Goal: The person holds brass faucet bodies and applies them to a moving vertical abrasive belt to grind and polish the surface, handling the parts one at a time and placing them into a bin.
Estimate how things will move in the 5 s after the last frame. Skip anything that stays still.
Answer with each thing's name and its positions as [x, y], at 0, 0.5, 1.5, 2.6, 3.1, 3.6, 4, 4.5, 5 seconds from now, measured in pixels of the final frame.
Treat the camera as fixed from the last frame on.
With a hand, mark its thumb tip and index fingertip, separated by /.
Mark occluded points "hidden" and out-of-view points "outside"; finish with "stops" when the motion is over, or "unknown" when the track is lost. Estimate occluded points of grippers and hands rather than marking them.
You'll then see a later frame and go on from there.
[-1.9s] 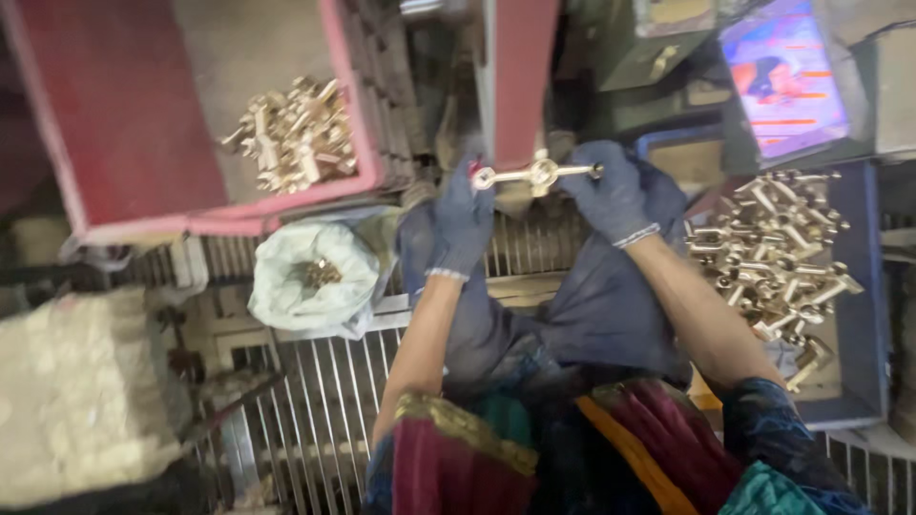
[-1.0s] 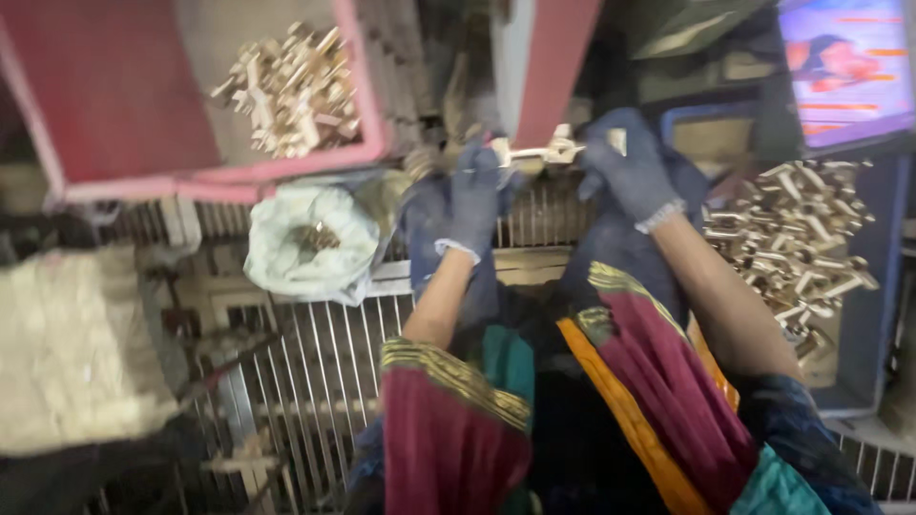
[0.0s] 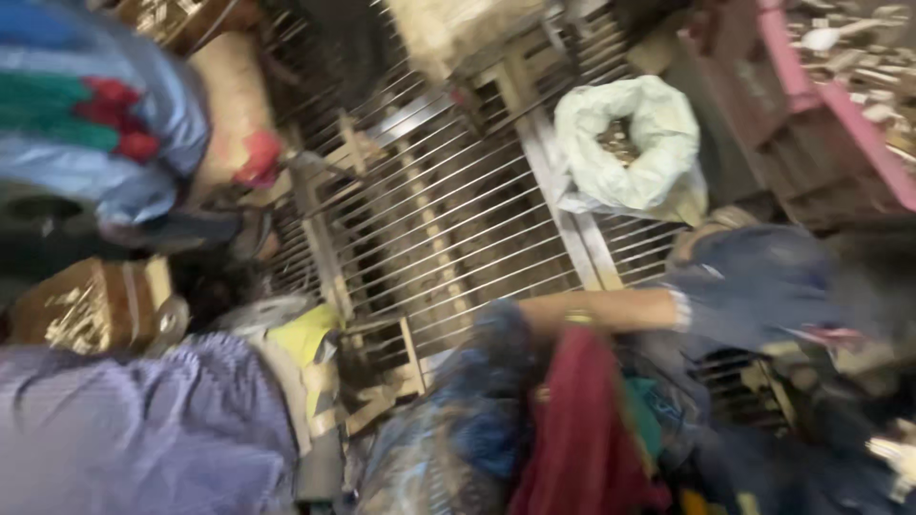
brass faucet body: [896, 455] [657, 342] outside outside [853, 499] [837, 132] outside hidden hidden
small pink and white rag: [830, 338] [574, 280] hidden outside outside [803, 14] outside outside [900, 281]
left hand: [862, 295]/[884, 240] [589, 322]/[586, 282] outside outside outside [868, 116]/[831, 88] outside outside [887, 311]/outside
right hand: [872, 412]/[902, 408] [711, 378]/[737, 360] outside outside [756, 496]/outside outside outside outside outside

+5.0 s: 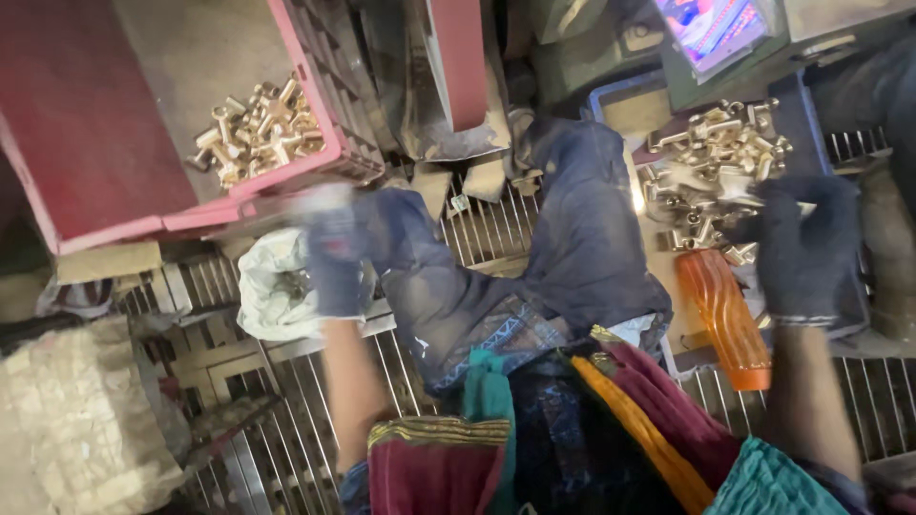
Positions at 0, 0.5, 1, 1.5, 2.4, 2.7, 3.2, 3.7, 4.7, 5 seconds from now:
brass faucet body: [733, 195] [521, 220] [485, 151] [500, 143] [432, 164] [436, 166] [483, 150] [483, 145] [447, 157] [428, 157]
small pink and white rag: [326, 207] [429, 222] [419, 159] hidden hidden hidden [414, 143] hidden hidden hidden
left hand: [347, 216]/[331, 198] [441, 239]/[443, 216] [424, 161]/[435, 159] [455, 162]/[459, 163] [395, 165]/[402, 173] [393, 166]/[399, 173] [422, 148]/[424, 141] [424, 157]/[438, 156] [399, 149]/[407, 155] [385, 150]/[393, 160]
right hand: [773, 193]/[784, 189] [557, 227]/[563, 194] [509, 135]/[512, 128] [527, 115]/[529, 127] [462, 155]/[461, 148] [465, 163]/[464, 161] [515, 124]/[519, 115] [509, 108]/[506, 117] [478, 151]/[485, 139] [458, 146]/[456, 140]

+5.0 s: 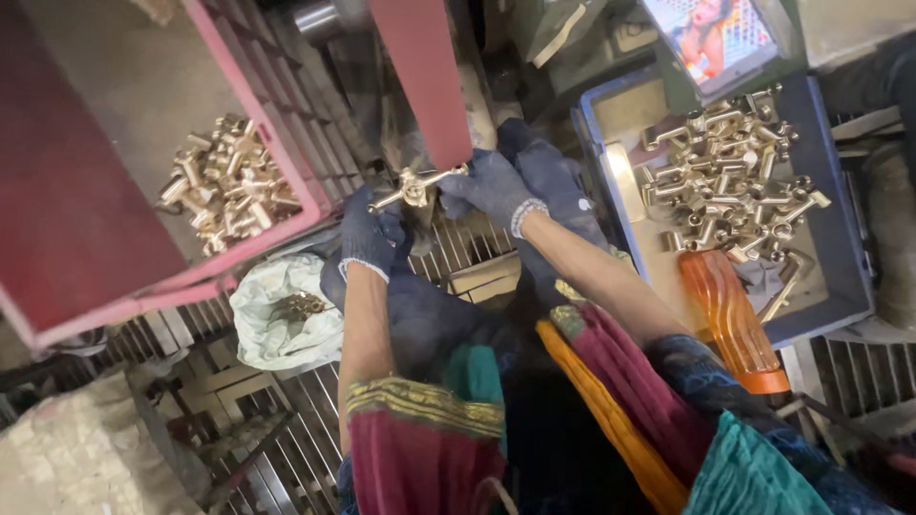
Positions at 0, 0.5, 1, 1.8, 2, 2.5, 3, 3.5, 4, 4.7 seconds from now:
brass faucet body: [414, 187] [495, 293] [492, 288] [464, 169] [465, 168] [423, 223] [409, 194] [452, 268] [480, 246] [465, 162]
small pink and white rag: hidden [395, 344] [421, 261] [427, 204] [426, 192] [366, 239] [371, 272] [377, 308] [394, 261] [423, 194]
left hand: [369, 182]/[378, 191] [402, 343]/[379, 321] [437, 294]/[430, 268] [408, 189]/[424, 187] [404, 175]/[425, 178] [385, 251]/[374, 229] [369, 193]/[381, 200] [379, 331]/[363, 299] [422, 284]/[408, 270] [404, 185]/[421, 181]
right hand: [443, 178]/[441, 168] [488, 284]/[476, 279] [516, 303]/[496, 273] [483, 144]/[488, 155] [491, 142]/[493, 156] [464, 219]/[467, 177] [434, 182]/[431, 173] [489, 241]/[487, 223] [513, 233]/[513, 215] [484, 138]/[487, 141]

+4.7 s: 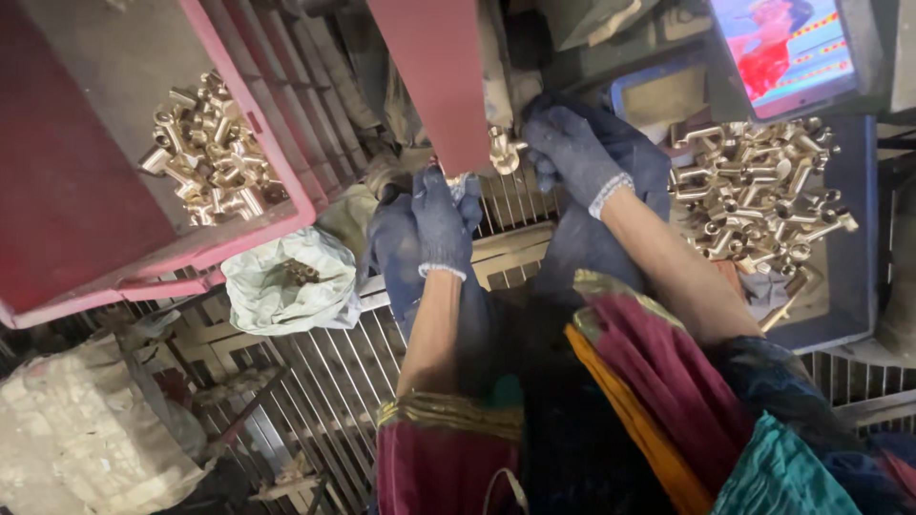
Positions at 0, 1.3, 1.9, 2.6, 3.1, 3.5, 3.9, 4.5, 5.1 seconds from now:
brass faucet body: [502, 150] [428, 185] [500, 271] [490, 173] [480, 140] [489, 165] [496, 221] [488, 152] [475, 151]
small pink and white rag: [452, 182] hidden [406, 265] [434, 162] [389, 139] [405, 177] [417, 208] [420, 150] [441, 171]
left hand: [433, 170]/[451, 167] [380, 174]/[395, 188] [420, 284]/[418, 255] [428, 170]/[432, 159] [403, 160]/[385, 138] [424, 156]/[443, 155] [433, 219]/[425, 198] [417, 162]/[412, 137] [421, 153]/[433, 144]
right hand: [527, 127]/[529, 128] [465, 181]/[463, 169] [536, 277]/[546, 251] [504, 154]/[515, 141] [515, 130]/[526, 115] [506, 144]/[501, 138] [531, 226]/[530, 215] [515, 142]/[527, 120] [507, 125]/[511, 116]

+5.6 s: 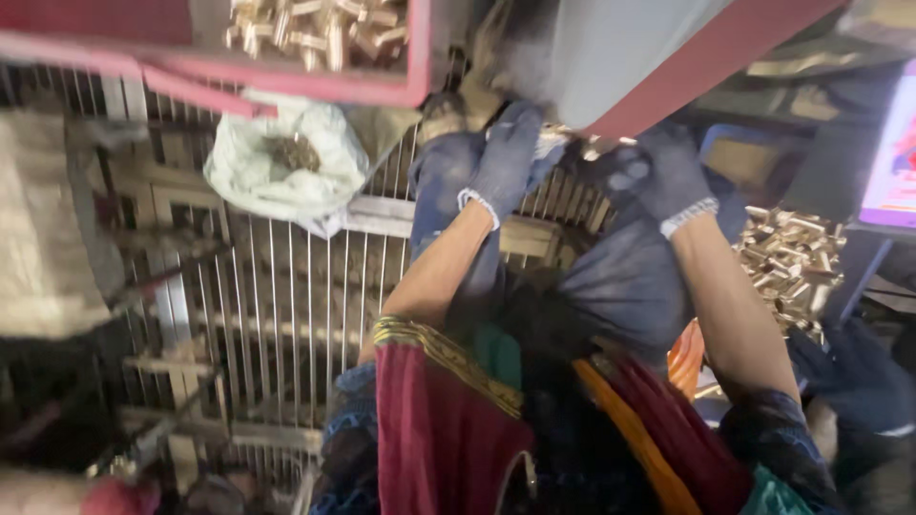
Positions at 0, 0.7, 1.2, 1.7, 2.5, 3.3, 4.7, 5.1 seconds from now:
brass faucet body: [593, 143] [600, 262] [579, 234] [609, 115] [604, 124] [594, 119] [608, 112] [596, 128]
small pink and white rag: [550, 139] [495, 209] [508, 213] [539, 104] [542, 96] hidden [549, 86] [511, 140]
left hand: [538, 115]/[550, 121] [521, 230]/[503, 193] [525, 251]/[517, 212] [545, 118]/[539, 68] [539, 99]/[551, 93] [533, 93]/[549, 111] [557, 102]/[542, 54] [541, 87]/[554, 91]
right hand: [634, 123]/[629, 116] [605, 291]/[575, 255] [610, 246]/[621, 218] [629, 123]/[663, 100] [638, 105]/[638, 112] [632, 91]/[625, 111] [634, 119]/[660, 107] [636, 119]/[631, 117]

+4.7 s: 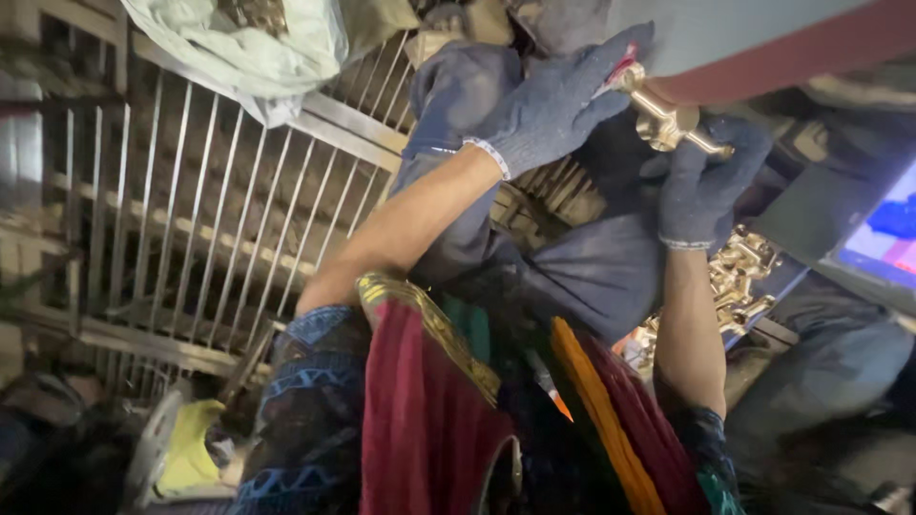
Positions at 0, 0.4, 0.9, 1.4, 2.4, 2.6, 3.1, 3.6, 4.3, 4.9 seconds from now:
brass faucet body: [670, 124] [640, 132] [538, 266] outside hidden hidden hidden hidden hidden hidden
brass faucet body: hidden hidden hidden hidden [778, 377] [685, 309] [652, 189] [650, 156] [667, 309] [615, 109]
small pink and white rag: [621, 70] [561, 124] [480, 196] [500, 208] [540, 232] [615, 244] [585, 120] [561, 150] [526, 195] [573, 25]
left hand: [622, 93]/[630, 27] [608, 66]/[615, 72] [529, 250]/[515, 200] outside [581, 275]/[600, 231] [609, 272]/[618, 238] [600, 123]/[589, 103] [589, 85]/[583, 98] [512, 206]/[522, 173] [576, 51]/[572, 59]
right hand: [690, 142]/[720, 137] [681, 136]/[676, 130] [588, 309]/[575, 273] [785, 263]/[797, 253] [834, 403]/[834, 402] [755, 349]/[759, 342] [714, 192]/[714, 183] [716, 145]/[700, 148] [728, 329]/[728, 306] [652, 148]/[663, 130]

